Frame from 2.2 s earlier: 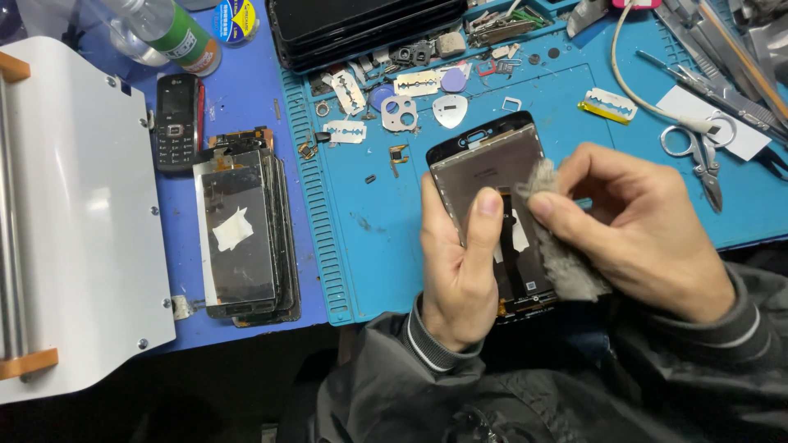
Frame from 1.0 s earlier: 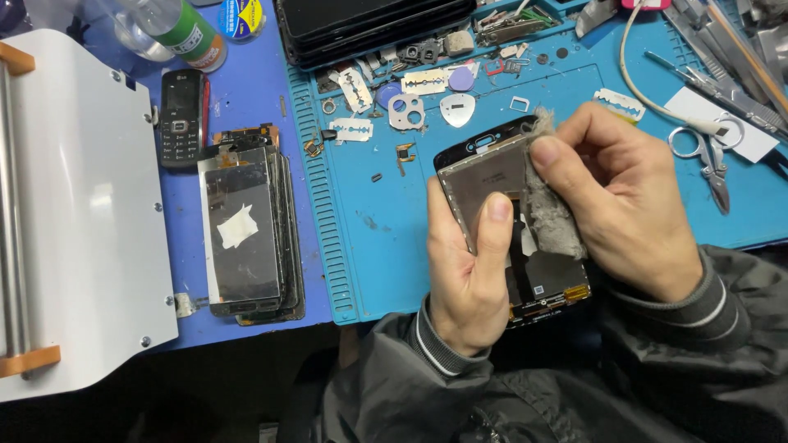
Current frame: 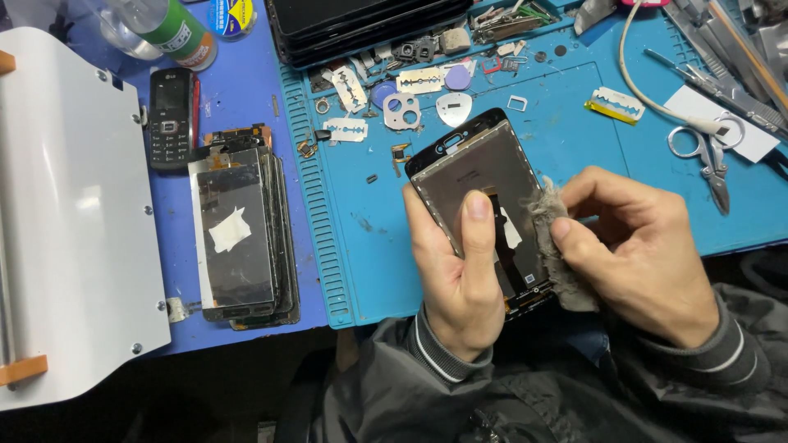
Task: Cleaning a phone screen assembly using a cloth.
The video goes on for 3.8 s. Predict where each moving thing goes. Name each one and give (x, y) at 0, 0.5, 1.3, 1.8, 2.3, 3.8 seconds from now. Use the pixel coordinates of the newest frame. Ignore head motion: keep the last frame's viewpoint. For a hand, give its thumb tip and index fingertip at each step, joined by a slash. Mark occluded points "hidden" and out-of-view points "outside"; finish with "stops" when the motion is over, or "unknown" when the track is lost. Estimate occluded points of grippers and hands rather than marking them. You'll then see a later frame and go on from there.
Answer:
black phone screen assembly: (490, 215) (491, 217) (502, 219) (507, 226) (504, 229) (487, 218)
gray frayed cloth: (557, 249) (545, 225) (541, 189) (542, 190) (539, 193) (533, 222)
left hand: (472, 199)/(465, 159) (475, 197)/(469, 163) (493, 202)/(476, 158) (497, 209)/(477, 162) (492, 211)/(477, 169) (470, 199)/(461, 157)
right hand: (551, 221)/(556, 228) (543, 193)/(543, 202) (542, 153)/(534, 163) (541, 157)/(538, 170) (539, 159)/(536, 169) (534, 193)/(532, 201)

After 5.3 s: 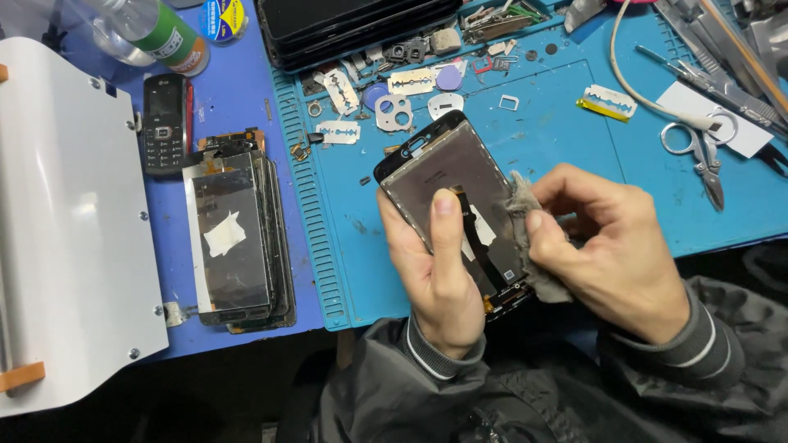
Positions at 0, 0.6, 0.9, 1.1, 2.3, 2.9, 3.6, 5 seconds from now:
black phone screen assembly: (462, 215) (477, 218) (456, 216) (480, 217) (471, 222) (445, 211) (448, 212) (489, 218)
gray frayed cloth: (531, 240) (527, 220) (523, 237) (523, 210) (520, 220) (530, 251) (536, 256) (522, 192)
left hand: (440, 197)/(435, 165) (459, 203)/(449, 157) (430, 197)/(421, 154) (461, 196)/(451, 147) (452, 199)/(448, 162) (414, 196)/(400, 154) (416, 197)/(399, 156) (473, 202)/(457, 146)
right hand: (530, 217)/(526, 225) (524, 188)/(529, 203) (519, 210)/(520, 220) (523, 179)/(528, 196) (523, 191)/(519, 202) (528, 228)/(520, 237) (537, 237)/(527, 243) (522, 158)/(525, 172)

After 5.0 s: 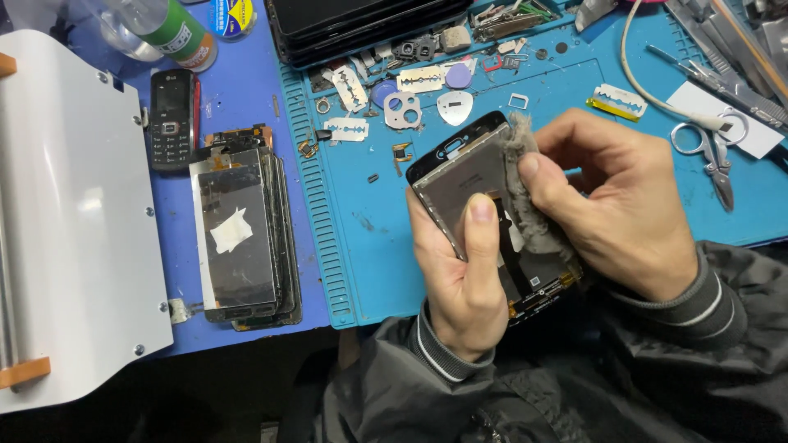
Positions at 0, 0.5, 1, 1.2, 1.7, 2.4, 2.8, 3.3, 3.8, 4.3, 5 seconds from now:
black phone screen assembly: (495, 218) (463, 218) (470, 221) (483, 216) (496, 222) (484, 217) (484, 219) (482, 219) (489, 220) (507, 226) (499, 227)
gray frayed cloth: (527, 192) (522, 223) (527, 226) (532, 216) (537, 216) (556, 239) (555, 234) (547, 240) (568, 244) (550, 212) (548, 219)
left hand: (479, 202)/(463, 146) (445, 202)/(428, 159) (453, 204)/(443, 164) (471, 201)/(461, 153) (479, 202)/(462, 144) (462, 194)/(444, 137) (466, 200)/(447, 142) (462, 198)/(449, 149) (470, 200)/(458, 149) (497, 210)/(491, 163) (490, 211)/(479, 163)
right hand: (528, 158)/(531, 172) (518, 194)/(518, 205) (528, 197)/(531, 212) (529, 183)/(535, 198) (534, 181)/(540, 196) (541, 221)/(532, 210) (542, 211)/(535, 221) (532, 225)/(532, 217) (565, 219)/(549, 220) (542, 181)/(543, 186) (537, 183)/(540, 190)

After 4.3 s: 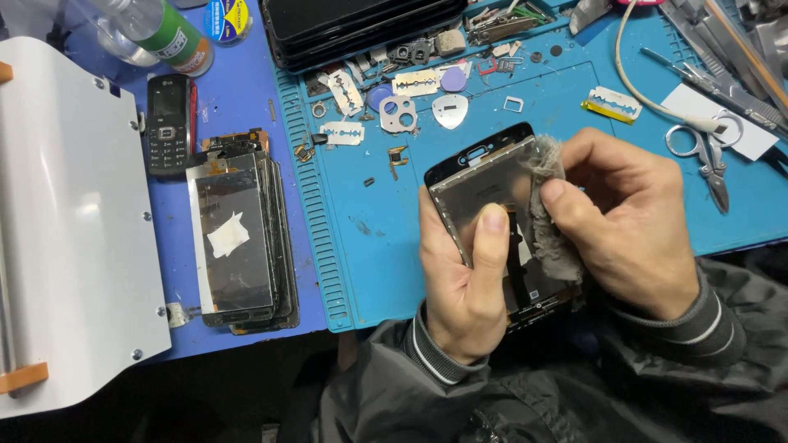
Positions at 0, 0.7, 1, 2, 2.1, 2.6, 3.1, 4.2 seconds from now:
black phone screen assembly: (504, 228) (496, 228) (492, 223) (502, 236) (497, 237) (494, 231) (513, 236) (455, 223)
gray frayed cloth: (548, 213) (545, 220) (542, 214) (540, 196) (533, 196) (540, 215) (554, 195) (545, 261)
left hand: (494, 212)/(488, 164) (487, 212)/(477, 164) (477, 205)/(465, 158) (491, 220)/(476, 158) (486, 218)/(462, 156) (482, 211)/(459, 154) (509, 213)/(505, 163) (425, 201)/(414, 158)
right hand: (539, 182)/(541, 188) (534, 184)/(538, 191) (528, 187)/(534, 194) (537, 158)/(540, 173) (526, 159)/(530, 178) (533, 187)/(542, 198) (545, 151)/(554, 171) (542, 241)/(555, 257)

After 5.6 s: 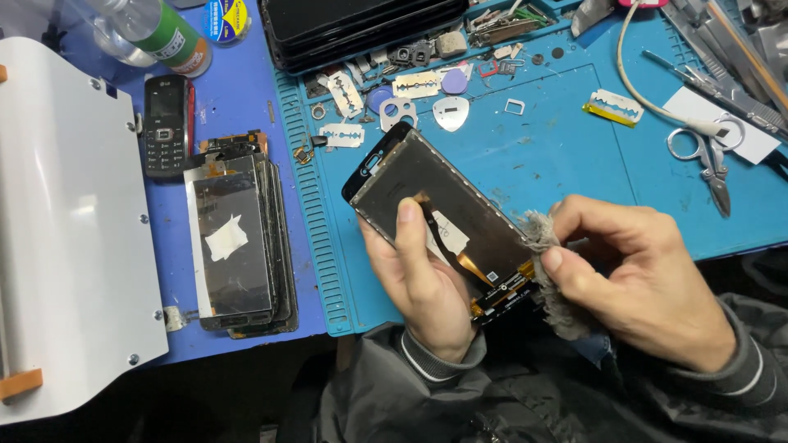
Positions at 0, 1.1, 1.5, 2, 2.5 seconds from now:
black phone screen assembly: (446, 224) (526, 248) (473, 225) (485, 226) (545, 250)
gray frayed cloth: (552, 276) (583, 176) (559, 257) (602, 261) (607, 176)
left hand: (407, 208)/(381, 168) (519, 221)/(513, 153) (447, 201)/(440, 160) (457, 200)/(456, 164) (551, 229)/(553, 216)
right hand: (542, 251)/(556, 268) (571, 152)/(597, 169) (551, 238)/(566, 249) (619, 241)/(613, 243) (608, 157)/(600, 175)

